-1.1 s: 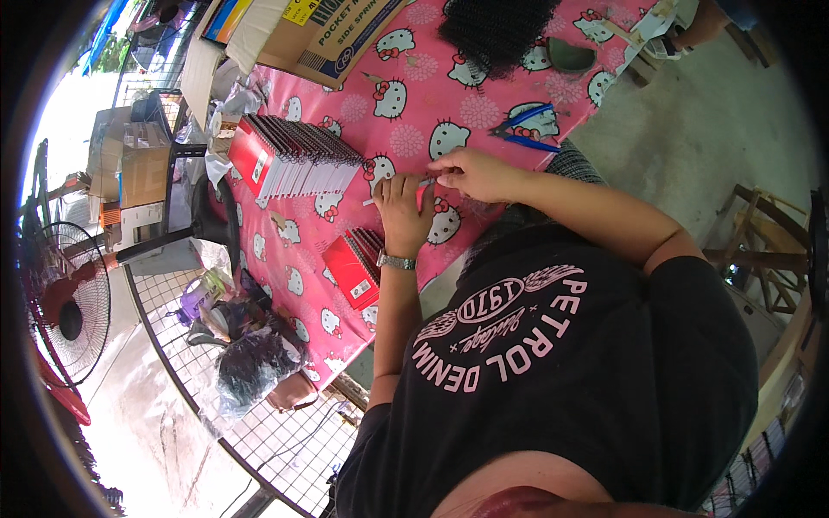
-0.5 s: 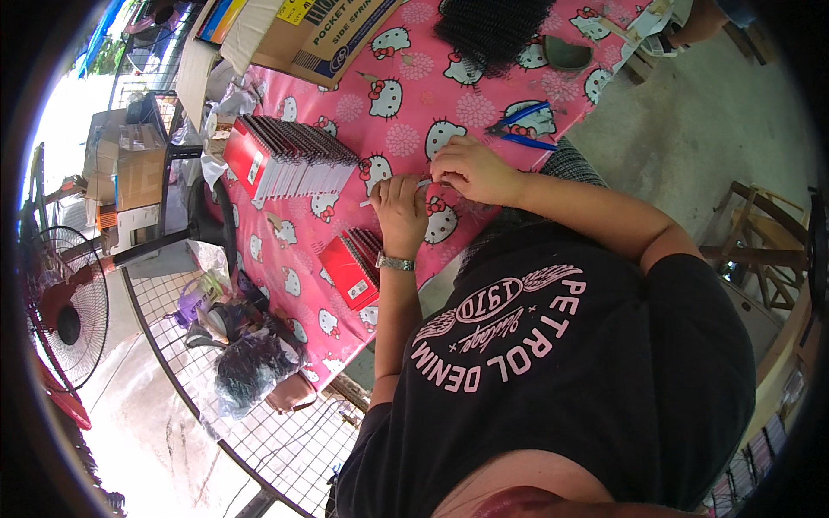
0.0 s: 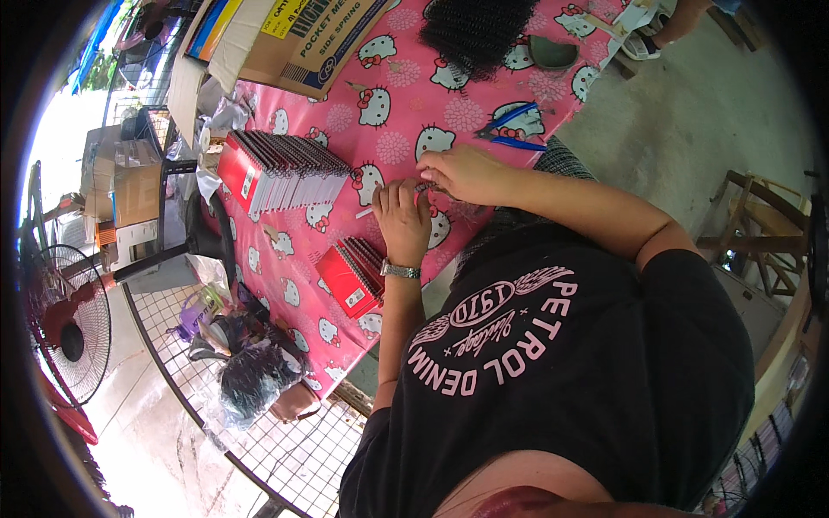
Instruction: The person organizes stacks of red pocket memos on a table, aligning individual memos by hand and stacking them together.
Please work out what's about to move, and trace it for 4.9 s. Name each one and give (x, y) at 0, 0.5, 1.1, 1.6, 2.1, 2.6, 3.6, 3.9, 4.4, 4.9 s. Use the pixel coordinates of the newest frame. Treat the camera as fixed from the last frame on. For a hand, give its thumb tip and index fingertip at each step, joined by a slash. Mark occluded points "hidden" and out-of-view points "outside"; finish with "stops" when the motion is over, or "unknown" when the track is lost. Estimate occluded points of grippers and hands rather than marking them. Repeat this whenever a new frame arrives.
single red spiral pocket memo: (407, 196) (416, 193) (406, 199) (407, 205) (434, 197) (431, 193) (434, 179) (434, 177) (426, 176) (387, 208)
dark green rounded pad: (553, 53) (551, 52) (419, 175) (444, 180) (452, 150) (438, 167) (543, 58) (551, 58) stops
blue-handled cutting pliers: (506, 129) (506, 129) (506, 129) (506, 129) (506, 129) (506, 129) (506, 129) (476, 149) (397, 233) (431, 209)
left hand: (420, 196)/(413, 180) (423, 195)/(413, 184) (417, 203)/(395, 196) (416, 208)/(398, 197) (437, 204)/(420, 189) (429, 200)/(410, 190) (408, 195)/(397, 189) (408, 197)/(396, 191) (409, 205)/(402, 195) (366, 240)/(359, 229)
right hand: (430, 185)/(421, 170) (537, 61)/(547, 44) (431, 183)/(414, 180) (420, 182)/(412, 184) (462, 160)/(428, 129) (458, 180)/(431, 173) (531, 84)/(550, 50) (507, 152)/(501, 116) (445, 222)/(421, 189) (470, 202)/(452, 173)

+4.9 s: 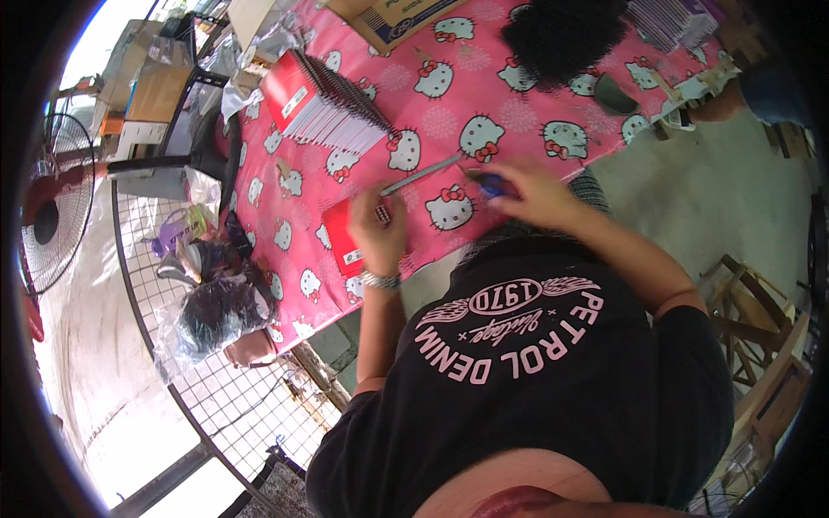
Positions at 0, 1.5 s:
blue-handled cutting pliers: (490, 184) (547, 140)
short stack of red pocket memos: (350, 236) (485, 164)
left hand: (390, 199)/(388, 186) (461, 182)/(472, 164)
right hand: (501, 197)/(492, 164) (492, 187)/(513, 145)

